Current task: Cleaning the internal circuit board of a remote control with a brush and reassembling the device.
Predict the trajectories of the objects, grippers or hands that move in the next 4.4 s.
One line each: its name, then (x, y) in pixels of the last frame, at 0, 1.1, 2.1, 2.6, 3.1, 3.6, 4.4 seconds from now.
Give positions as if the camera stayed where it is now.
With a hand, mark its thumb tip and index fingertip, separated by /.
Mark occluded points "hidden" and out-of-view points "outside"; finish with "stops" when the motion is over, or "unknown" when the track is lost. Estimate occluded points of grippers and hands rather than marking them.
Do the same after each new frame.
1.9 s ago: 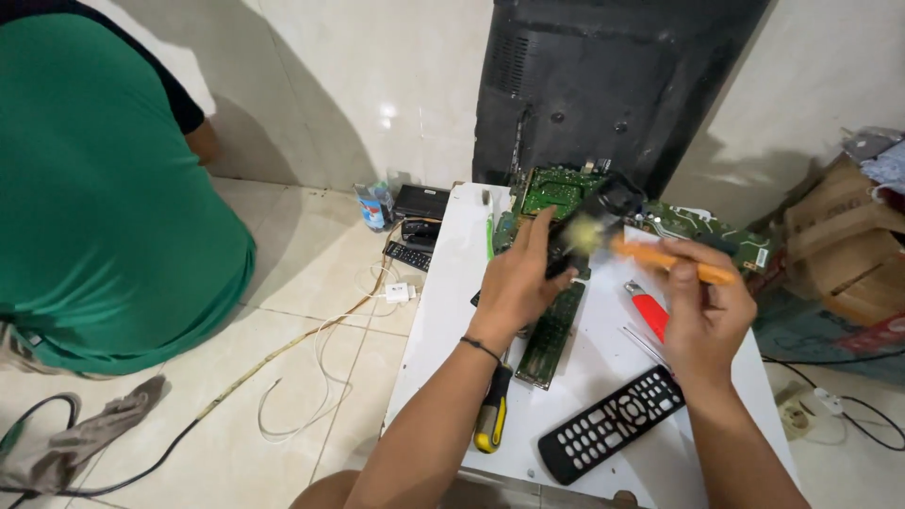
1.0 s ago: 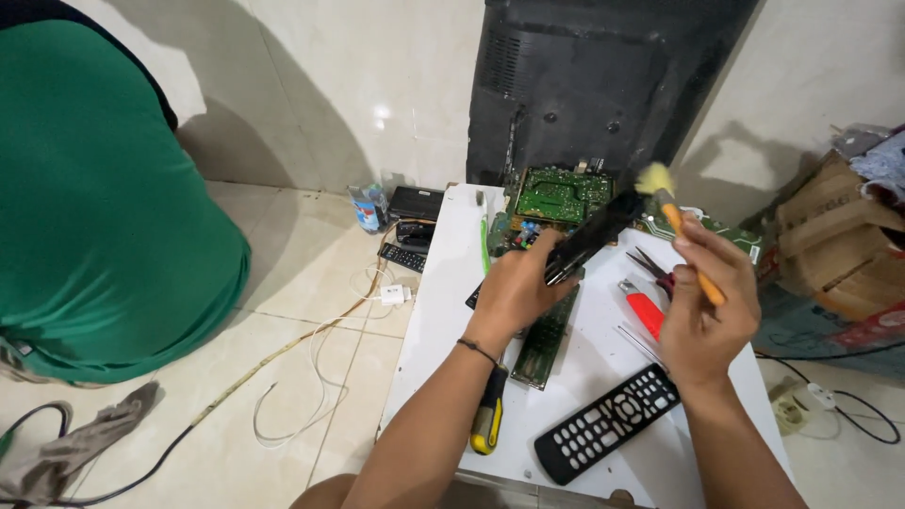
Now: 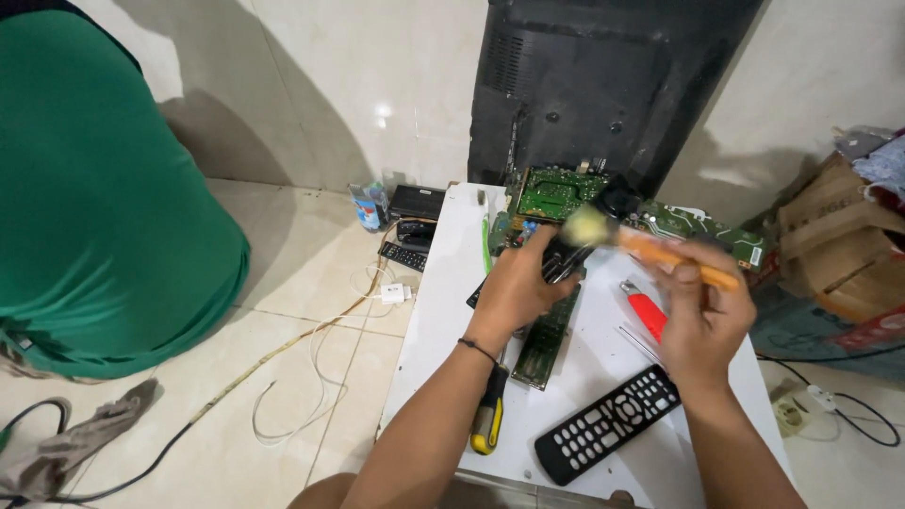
orange-handled paintbrush: (646, 249) (657, 262) (596, 293) (587, 295) (590, 294) (596, 282) (596, 287)
black remote back shell: (585, 233) (587, 225) (569, 209) (549, 203) (553, 206) (570, 206) (563, 214)
left hand: (573, 283)/(555, 232) (574, 279)/(557, 234) (548, 212)/(557, 203) (528, 208)/(537, 201) (521, 226)/(549, 205) (539, 233)/(544, 220) (535, 232)/(539, 219)
right hand: (682, 267)/(680, 248) (696, 266)/(692, 256) (625, 289)/(606, 291) (610, 300)/(601, 296) (620, 288)/(608, 289) (630, 288)/(627, 268) (629, 285)/(624, 273)

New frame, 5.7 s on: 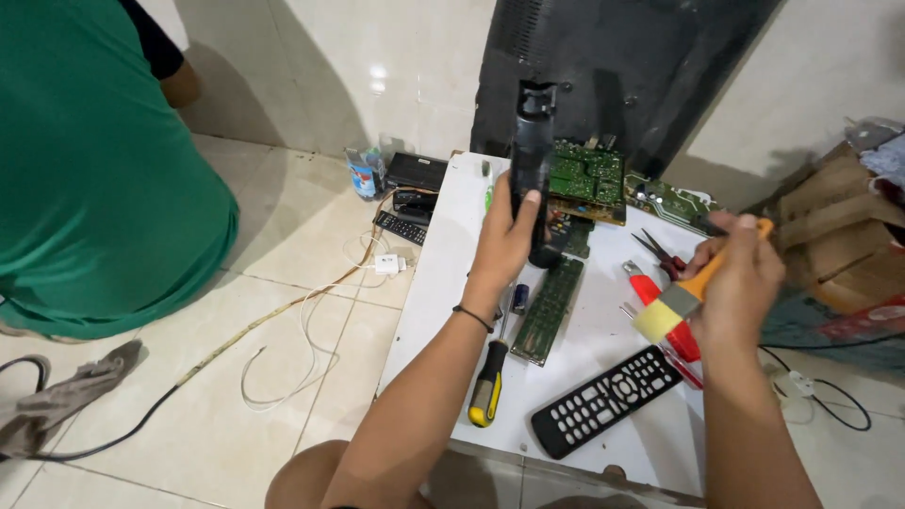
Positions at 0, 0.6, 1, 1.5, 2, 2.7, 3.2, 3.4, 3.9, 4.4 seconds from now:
orange-handled paintbrush: (697, 286) (632, 315) stops
black remote back shell: (532, 167) (527, 165) (605, 196) (495, 145) (493, 157) (607, 261) (592, 299) (597, 299) (573, 320) (573, 320)
long green and brown remote circuit board: (552, 300) (552, 300) (552, 300) (552, 300) (554, 311) (747, 216) (702, 225) (687, 229) (653, 254) (584, 286)
black rubber keypad with colored buttons: (494, 253) (494, 253) (494, 253) (494, 253) (494, 253) (494, 253) (494, 253) (494, 253) (545, 232) (560, 245)
left hand: (533, 196)/(528, 165) (525, 196)/(527, 172) (593, 234)/(596, 207) (502, 186)/(494, 160) (497, 186)/(483, 166) (598, 297)/(580, 256) (600, 291)/(576, 270) (619, 278)/(593, 274) (524, 255)/(511, 223) (547, 243)/(536, 225)
right hand: (748, 219)/(714, 215) (640, 257)/(657, 240) (624, 241)/(622, 225) (583, 280)/(574, 257) (579, 316)/(543, 309) (715, 228)/(721, 216) (681, 233)/(686, 228) (674, 236)/(671, 243) (613, 261)/(600, 257) (603, 284)/(589, 276)

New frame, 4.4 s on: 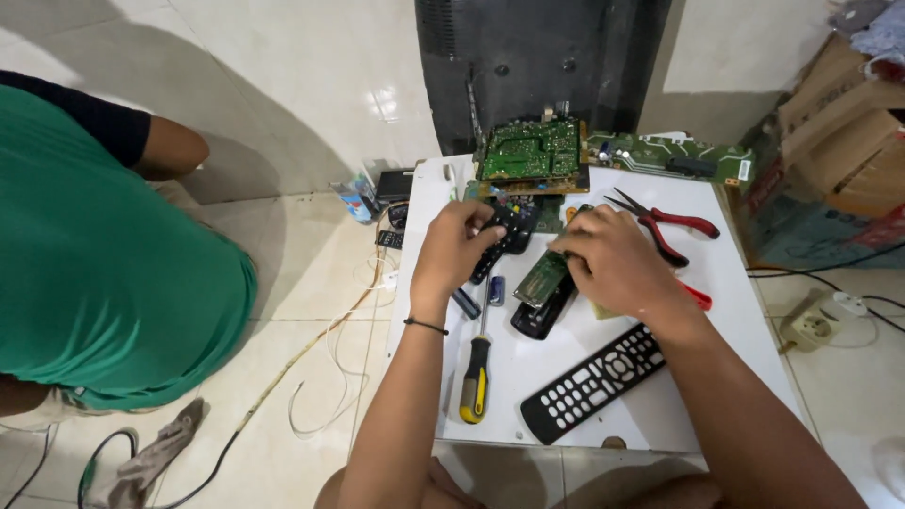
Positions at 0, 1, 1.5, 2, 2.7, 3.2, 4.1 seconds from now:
long green and brown remote circuit board: (553, 264) (532, 266) stops
black rubber keypad with colored buttons: (495, 236) (628, 193) (600, 198) (549, 207) (486, 200) (518, 246) (527, 267)
black remote faceplate with button holes: (597, 380) (610, 343) (493, 213) (500, 209) (504, 209) (536, 258) (546, 278)
left hand: (501, 232)/(489, 218) (601, 384)/(578, 349) (488, 194)/(493, 187) (487, 196)/(489, 164) (502, 209)/(506, 173) (513, 209)/(530, 194) (520, 212)/(523, 212)
right hand: (573, 257)/(559, 252) (648, 181)/(640, 182) (616, 175)/(618, 168) (567, 201)/(578, 196) (510, 193)/(499, 179) (540, 187)/(547, 158) (538, 201)/(536, 193)

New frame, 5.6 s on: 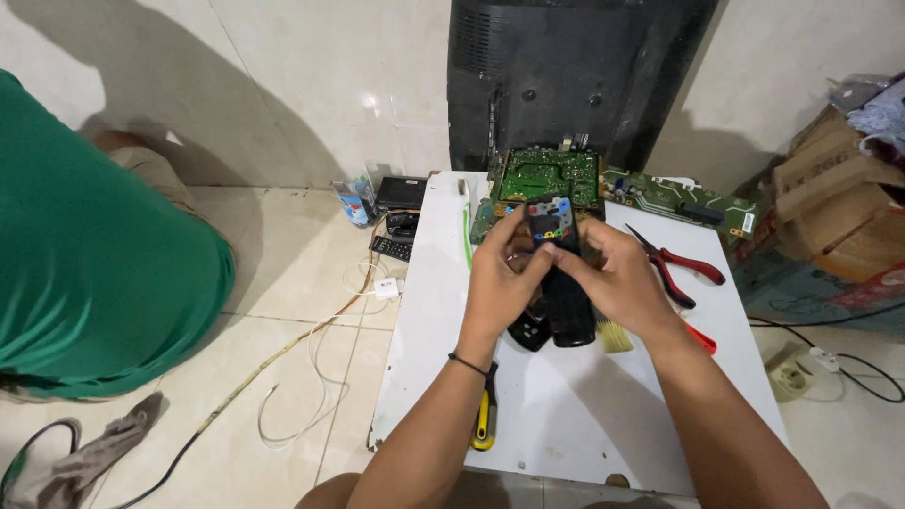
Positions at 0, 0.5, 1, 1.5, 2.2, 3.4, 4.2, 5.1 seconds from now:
black rubber keypad with colored buttons: (561, 273) (554, 257) (556, 245) (556, 239) (553, 213) (536, 202) (551, 200) (557, 195)
black remote faceplate with button holes: (563, 277) (556, 262) (559, 253) (557, 246) (553, 220) (537, 210) (551, 207) (557, 203)
left hand: (547, 249)/(530, 210) (546, 247)/(516, 197) (543, 248)/(522, 209) (542, 253)/(518, 204) (552, 255)/(527, 211) (539, 243)/(520, 199) (544, 239)/(527, 205) (553, 254)/(531, 209)
right hand: (550, 256)/(553, 247) (554, 257)/(550, 248) (558, 259)/(556, 233) (558, 265)/(557, 225) (548, 261)/(543, 223) (881, 143)/outside (560, 252)/(554, 227) (572, 240)/(559, 222)

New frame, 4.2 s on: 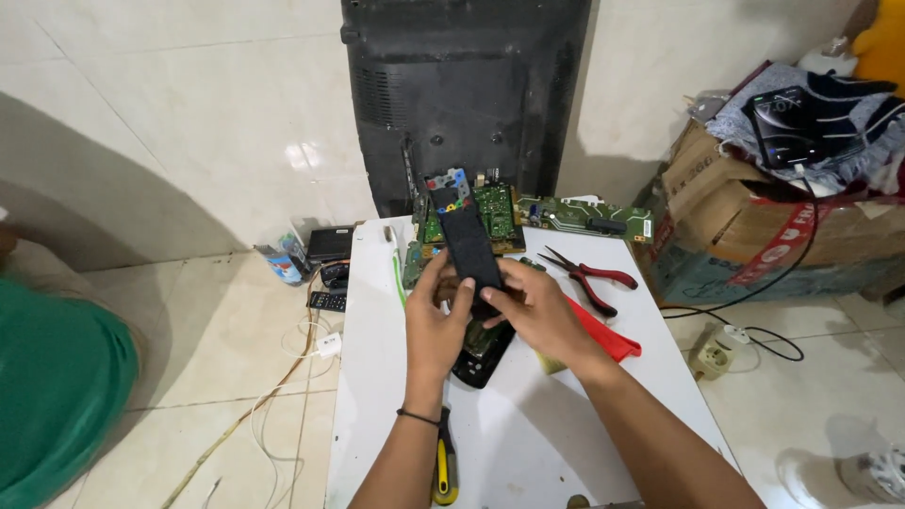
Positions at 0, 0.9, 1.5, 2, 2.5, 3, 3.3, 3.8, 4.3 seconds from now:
black rubber keypad with colored buttons: (468, 243) (473, 238) (469, 239) (477, 251) (474, 259) (480, 279) (486, 293) (487, 303) (487, 315)
black remote faceplate with button holes: (470, 250) (474, 245) (470, 246) (478, 257) (476, 266) (481, 284) (487, 298) (488, 308) (488, 320)
left hand: (468, 282)/(447, 251) (478, 295)/(452, 254) (469, 290)/(456, 261) (469, 286)/(463, 271) (461, 283)/(462, 270) (471, 288)/(467, 273) (471, 291)/(472, 284) stops
right hand: (484, 292)/(475, 269) (493, 279)/(479, 263) (495, 288)/(486, 271) (492, 285)/(489, 273) (494, 281)/(494, 272) (494, 283)/(487, 272) (496, 283)/(487, 271) (485, 285)/(483, 275) (491, 284)/(491, 288)

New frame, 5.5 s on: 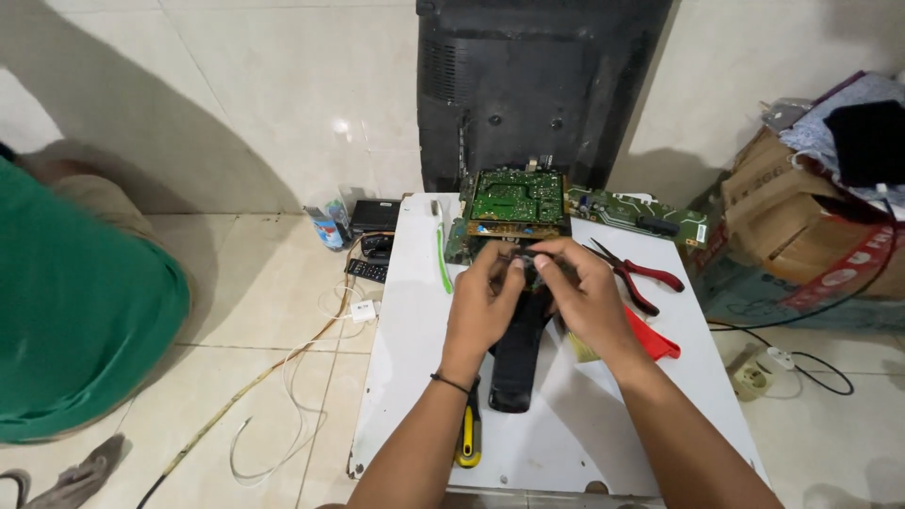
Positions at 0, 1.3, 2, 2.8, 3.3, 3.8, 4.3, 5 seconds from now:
black rubber keypad with colored buttons: (519, 331) (532, 310) (531, 291) (529, 288) (527, 294) (530, 294) (541, 293) (525, 265)
black remote faceplate with button holes: (519, 335) (531, 314) (530, 296) (528, 292) (526, 298) (529, 299) (539, 297) (526, 271)
left hand: (516, 265)/(522, 259) (531, 283)/(514, 246) (532, 277)/(528, 258) (526, 275)/(527, 258) (520, 270)/(526, 258) (523, 275)/(527, 256) (533, 289)/(532, 255) (521, 273)/(504, 228)
right hand: (537, 262)/(529, 253) (549, 251)/(548, 234) (542, 269)/(551, 215) (543, 280)/(545, 224) (541, 264)/(539, 237) (541, 271)/(546, 236) (537, 262)/(546, 224) (532, 275)/(526, 239)

